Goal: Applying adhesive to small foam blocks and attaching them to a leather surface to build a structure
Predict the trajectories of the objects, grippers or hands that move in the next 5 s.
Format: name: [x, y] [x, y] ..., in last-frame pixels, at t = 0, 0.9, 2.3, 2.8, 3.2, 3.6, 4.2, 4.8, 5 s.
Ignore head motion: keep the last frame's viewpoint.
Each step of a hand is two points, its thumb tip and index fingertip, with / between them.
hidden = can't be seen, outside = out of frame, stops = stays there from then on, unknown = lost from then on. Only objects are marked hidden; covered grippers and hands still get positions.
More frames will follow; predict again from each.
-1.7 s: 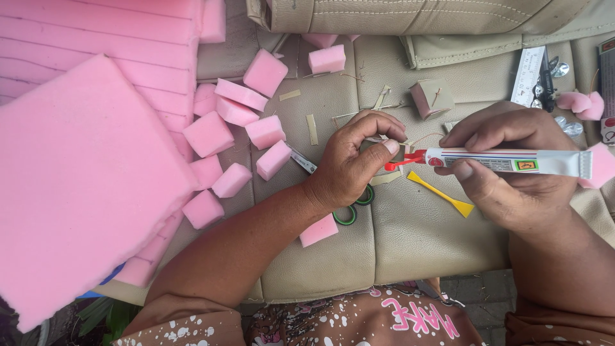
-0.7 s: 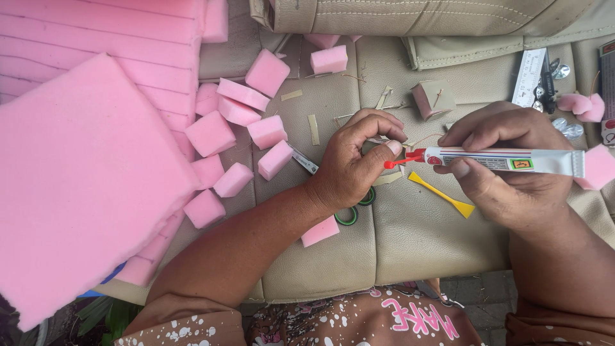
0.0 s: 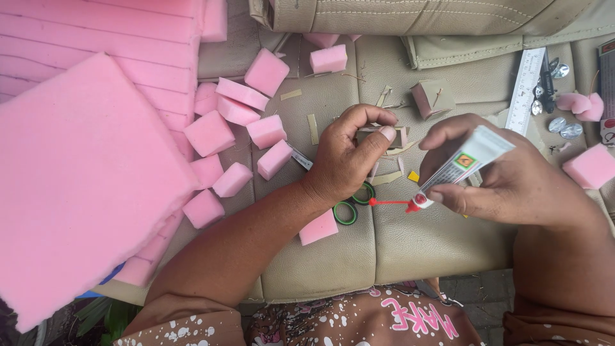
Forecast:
Castol glue tube with red nozzle: [461, 165] [440, 153] stops
leather-covered foam block with rhinestone: [386, 137] [398, 130] [401, 144] [345, 92] [348, 93] [343, 91] [347, 93] [358, 113] [356, 112]
leather-covered foam block with thread: [432, 98] [432, 98] [432, 98] [432, 98] [432, 98] [428, 81] [410, 86] stops
small beige leather strip: [385, 178] [385, 178] [385, 178] [385, 178] [385, 178] [385, 178] [378, 169] [394, 136] [394, 120]
left hand: [388, 133]/[392, 125] [400, 142]/[397, 109] [418, 167]/[392, 104] [365, 109]/[327, 57] [366, 104]/[333, 58] [359, 100]/[334, 59] [368, 102]/[339, 60] [369, 131]/[364, 80] [386, 135]/[384, 87]
right hand: [436, 193]/[428, 147] [415, 162]/[421, 93] [416, 166]/[419, 120] [430, 104]/[434, 103] [397, 162]/[394, 145] [443, 101]/[446, 71] [403, 161]/[396, 157] [410, 141]/[406, 119] [413, 123]/[414, 118]

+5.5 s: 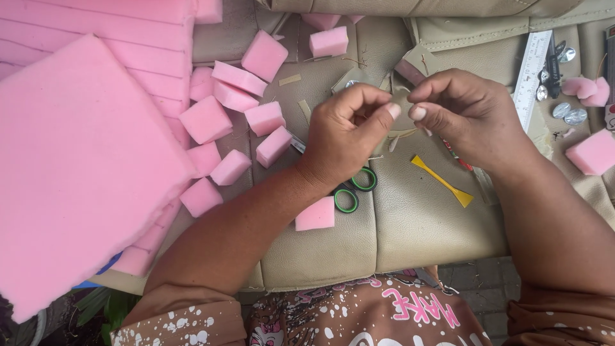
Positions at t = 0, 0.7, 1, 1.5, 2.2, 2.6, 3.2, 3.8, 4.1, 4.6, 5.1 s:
black and green scissors: [340, 180] [376, 166] [437, 84] [411, 99] [400, 104] [419, 92] [409, 106] [394, 109] [395, 106] [391, 107] [390, 113]
small beige leather strip: [402, 102] [335, 57] [333, 34] [367, 69] [369, 69] [355, 57] [330, 45] [324, 43] [351, 63] [360, 63] [357, 69]
pink foam block: [274, 146] [265, 148] [257, 143] stops
left hand: [396, 109]/[391, 110] [339, 66]/[339, 61] [334, 53]/[339, 56] [358, 78]/[353, 94] [355, 83]/[352, 96] [356, 64]/[361, 56] [324, 51]/[321, 48] [311, 57]/[306, 50] [342, 80]/[336, 70] [356, 67]/[355, 73] [349, 75]/[350, 79]
right hand: [413, 111]/[414, 100] [409, 179]/[409, 162] [474, 125]/[472, 108] [431, 153]/[441, 127] [414, 164]/[430, 135] [424, 145]/[431, 128] [416, 161]/[416, 142] [407, 162]/[402, 151] [406, 159]/[402, 149] [404, 160]/[404, 151] [403, 166]/[409, 154]

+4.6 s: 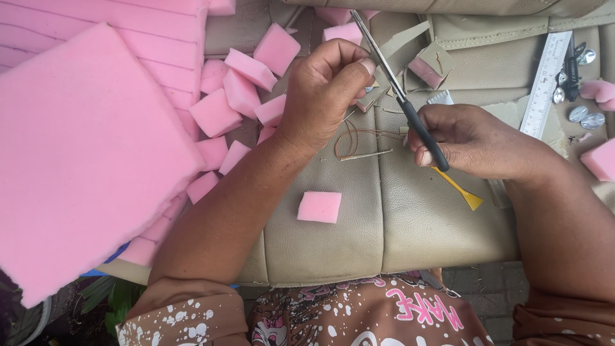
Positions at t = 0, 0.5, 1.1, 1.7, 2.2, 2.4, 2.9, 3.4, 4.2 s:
black and green scissors: [406, 106] [404, 111] [421, 82] [416, 92] [425, 85] stops
leather-covered foam block with rhinestone: [371, 94] [371, 94] [371, 94] [371, 94] [371, 94] [380, 85] [415, 92] [426, 101] [423, 102]
small beige leather strip: [375, 60] [371, 66] [363, 51] [396, 87] [421, 101] [427, 110] [442, 92] [436, 104] [429, 104]
pink foam block: [266, 136] [266, 136] [266, 136] [266, 136] [266, 136] [266, 136] [278, 145] [284, 148] [284, 148]
left hand: [370, 64]/[368, 70] [362, 72]/[363, 76] [360, 58]/[368, 37] [388, 94]/[389, 46] [400, 115]/[380, 30] [380, 108]/[386, 33] [403, 115]/[420, 57] [419, 103]/[440, 96] [421, 113]/[433, 99]
right hand: [414, 160]/[414, 151] [413, 166]/[420, 154] [441, 128]/[459, 111] [434, 120]/[425, 105] [441, 99]/[428, 82] [454, 99]/[431, 97] [452, 95]/[450, 84] [436, 103]/[442, 98] [427, 109]/[435, 103]

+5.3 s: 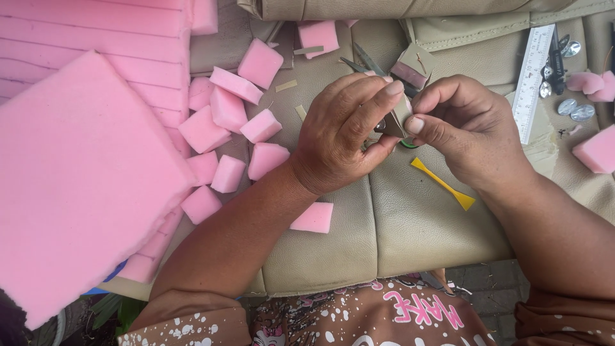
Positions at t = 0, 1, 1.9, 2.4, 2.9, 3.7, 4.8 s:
Castol glue tube with red nozzle: [438, 138] [438, 138] [477, 111] [455, 119] [448, 124] [452, 120] [484, 96]
leather-covered foam block with rhinestone: [394, 117] [365, 92] [365, 92] [365, 92] [365, 92] [365, 92] hidden
small beige leather strip: [404, 111] [404, 104] [382, 108] [388, 106] [390, 109] [391, 109] [372, 93]
pink foam block: [268, 161] [273, 164] [271, 154] [274, 154] [288, 150] [282, 149] [282, 149]
left hand: [399, 121]/[394, 91] [402, 122]/[402, 99] [378, 105]/[383, 96] [382, 108]/[384, 101] [385, 110]/[388, 105] [383, 112]/[387, 106] [363, 87]/[364, 83]
right hand: [409, 126]/[420, 113] [403, 108]/[415, 116] [456, 150]/[480, 140] [424, 113]/[445, 96] [418, 116]/[441, 99] [421, 110]/[442, 97] [459, 98]/[473, 79]

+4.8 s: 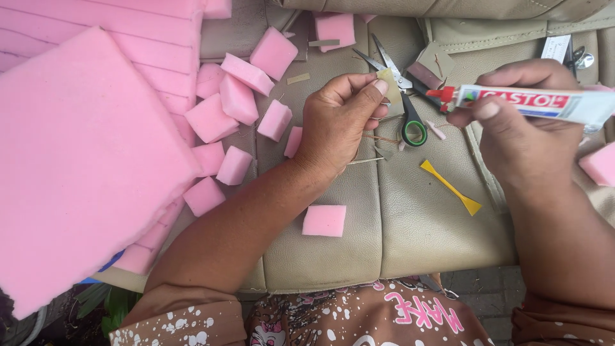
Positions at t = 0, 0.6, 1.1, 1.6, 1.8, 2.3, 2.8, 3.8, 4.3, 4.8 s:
Castol glue tube with red nozzle: [527, 102] [473, 132] [471, 134] [471, 134] [474, 131] [476, 131] [533, 107] [474, 129] [479, 125] [475, 131]
small beige leather strip: [390, 92] [394, 88] [394, 89] [394, 89] [393, 90] [393, 92] [397, 93] [400, 97] stops
left hand: [382, 86]/[382, 81] [387, 89]/[388, 83] [386, 89]/[389, 84] [387, 89]/[390, 84] [387, 90]/[388, 85] [387, 90]/[390, 86] [391, 92]/[391, 86] [393, 95]/[401, 92] stops
right hand: [483, 103]/[497, 85] [424, 124]/[446, 107] [423, 128]/[445, 112] [423, 130]/[442, 113] [427, 124]/[446, 109] [428, 121]/[444, 109] [493, 110]/[502, 88] [427, 120]/[445, 106] [431, 116]/[451, 103] [427, 120]/[443, 107]

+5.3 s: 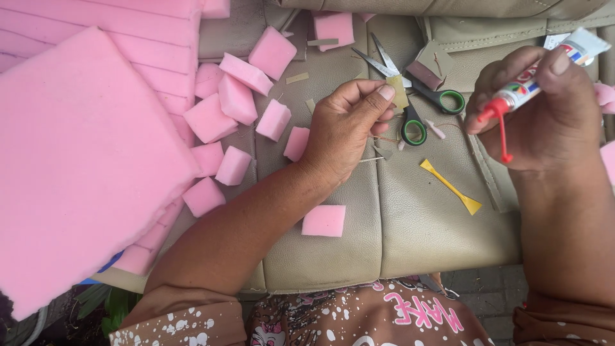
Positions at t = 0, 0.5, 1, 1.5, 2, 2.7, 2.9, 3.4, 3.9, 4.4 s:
Castol glue tube with red nozzle: [538, 77] [421, 170] stops
leather-covered foam block with rhinestone: hidden hidden [382, 88] [391, 99] [407, 109] [415, 119] stops
small beige leather strip: [397, 93] [403, 93] [417, 109] [442, 79] [438, 88] [425, 108] [424, 109] [422, 116] [423, 110] [418, 117]
left hand: [389, 90]/[391, 88] [393, 94]/[397, 85] [408, 110]/[413, 102] [380, 120]/[399, 53] [400, 125]/[408, 58] [406, 126]/[420, 79] [403, 124]/[422, 81] [407, 119]/[431, 89] [406, 123]/[419, 99] [406, 125]/[416, 100]
right hand: [545, 64]/[506, 82] [432, 126]/[427, 110] [423, 119]/[425, 115] [447, 86]/[453, 88] [446, 93]/[455, 99] [441, 105]/[450, 127] [442, 106]/[452, 130] [435, 112]/[442, 132] [468, 128]/[434, 103] [437, 130]/[449, 116]

